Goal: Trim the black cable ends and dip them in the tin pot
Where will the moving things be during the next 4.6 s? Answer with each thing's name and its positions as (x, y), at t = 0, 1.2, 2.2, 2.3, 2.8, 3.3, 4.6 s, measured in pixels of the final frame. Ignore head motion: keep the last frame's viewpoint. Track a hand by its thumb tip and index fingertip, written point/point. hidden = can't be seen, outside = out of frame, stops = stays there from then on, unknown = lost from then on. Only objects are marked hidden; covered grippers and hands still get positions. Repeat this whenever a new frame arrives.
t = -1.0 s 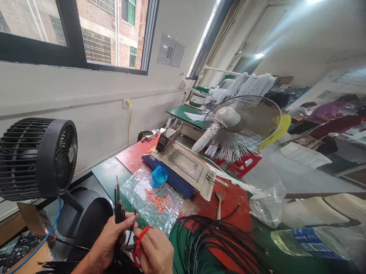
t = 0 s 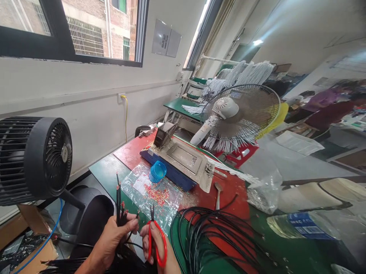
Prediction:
red-handled scissors: (156, 237) (250, 262) (163, 234) (164, 234) (166, 232) (150, 246) (153, 239)
bundle of black cables: (121, 216) (127, 221) (131, 225) (131, 224) (124, 219) (124, 217) (129, 222)
left hand: (139, 218)/(138, 224) (142, 219)/(140, 226) (146, 228)/(144, 243) (145, 226)/(143, 240) (141, 218)/(141, 224) (142, 218)/(141, 220) (144, 225)/(143, 235)
right hand: (152, 222)/(139, 236) (231, 244)/(228, 240) (148, 228)/(144, 228) (149, 228)/(146, 229) (155, 223)/(153, 227) (141, 241)/(148, 253) (139, 230)/(146, 243)

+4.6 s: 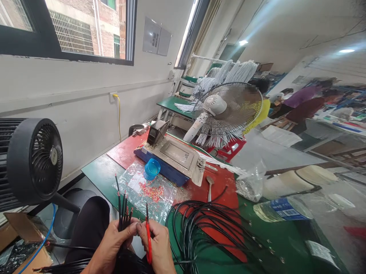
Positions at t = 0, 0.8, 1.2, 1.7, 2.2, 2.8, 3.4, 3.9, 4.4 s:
red-handled scissors: (149, 234) (149, 238) (153, 235) (149, 239) (149, 240) (150, 239) (149, 242) (149, 240) (153, 236)
left hand: (139, 221)/(138, 232) (137, 219)/(134, 238) (139, 222)/(134, 238) (138, 224)/(133, 243) (138, 225)/(133, 239) (138, 224)/(135, 236) (137, 226)/(134, 239) (138, 224)/(133, 236) (139, 222)/(139, 229)
right hand: (134, 227)/(141, 239) (137, 226)/(135, 240) (144, 219)/(140, 242) (141, 224)/(139, 240) (141, 222)/(139, 242) (140, 220)/(137, 246) (142, 223)/(139, 240) (144, 224)/(138, 242) (147, 219)/(143, 236)

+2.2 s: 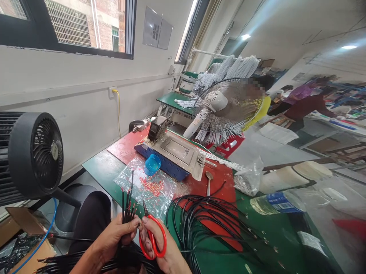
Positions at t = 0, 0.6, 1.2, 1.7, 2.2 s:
left hand: (140, 218)/(136, 231) (140, 217)/(137, 228) (139, 219)/(136, 231) (140, 217)/(135, 229) (141, 215)/(141, 222)

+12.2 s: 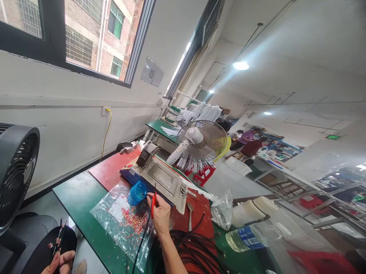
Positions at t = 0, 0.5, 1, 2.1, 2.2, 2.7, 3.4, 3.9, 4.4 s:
red-handled scissors: (153, 202) (216, 255) outside outside outside outside (136, 271) outside outside
bundle of black cables: hidden (74, 250) (92, 258) (99, 253) (101, 253) (104, 250) (104, 257) stops
single black cable: (143, 236) (186, 233) hidden hidden hidden hidden hidden hidden hidden
right hand: (149, 196)/(147, 194) (212, 244)/(210, 238) outside/(186, 270) outside outside outside (123, 261)/outside (127, 261)/outside (124, 263)/outside

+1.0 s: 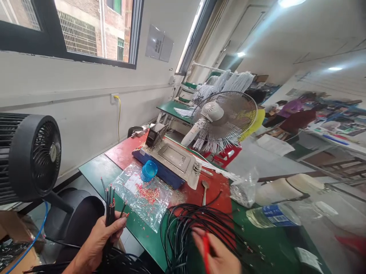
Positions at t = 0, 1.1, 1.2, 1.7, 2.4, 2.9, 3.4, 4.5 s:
red-handled scissors: (206, 249) (143, 241) (143, 241) (146, 241) (146, 229) (146, 231) (145, 233) (146, 236)
bundle of black cables: (110, 217) (116, 214) (117, 214) (120, 213) (119, 217) stops
left hand: (127, 215)/(128, 219) (132, 212)/(131, 218) (133, 213)/(133, 217) (137, 213)/(136, 217) (136, 220)/(136, 223) (135, 219)/(133, 237) stops
right hand: (196, 240)/(195, 233) (134, 239)/(138, 247) (133, 238)/(141, 249) (137, 237)/(151, 248) (134, 220)/(138, 236) (137, 221)/(133, 237) (135, 222)/(133, 238) (137, 223)/(132, 241)

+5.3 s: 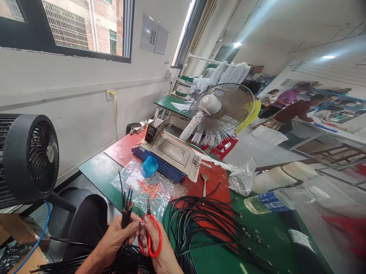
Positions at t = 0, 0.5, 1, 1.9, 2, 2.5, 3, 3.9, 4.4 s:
red-handled scissors: (150, 230) (160, 224) (162, 222) (152, 226) (153, 226) (153, 224) (154, 224) (132, 244) (200, 193)
bundle of black cables: (126, 217) (128, 218) (127, 217) (126, 217) (128, 218) (128, 218) (128, 218) (121, 214) (104, 210)
single black cable: hidden hidden hidden hidden hidden hidden hidden (131, 220) (182, 213)
left hand: (141, 222)/(141, 232) (141, 221)/(142, 231) (141, 219)/(139, 232) (140, 219)/(142, 223) (141, 221)/(142, 223) (143, 220)/(143, 223) (142, 219)/(144, 220) (133, 211)/(134, 212) (115, 206)/(121, 207)
right hand: (145, 216)/(139, 232) (152, 210)/(145, 222) (151, 214)/(148, 216) (145, 219)/(142, 219) (148, 215)/(142, 218) (145, 216)/(143, 218) (144, 218)/(143, 213) (135, 239)/(129, 230) (184, 180)/(183, 174)

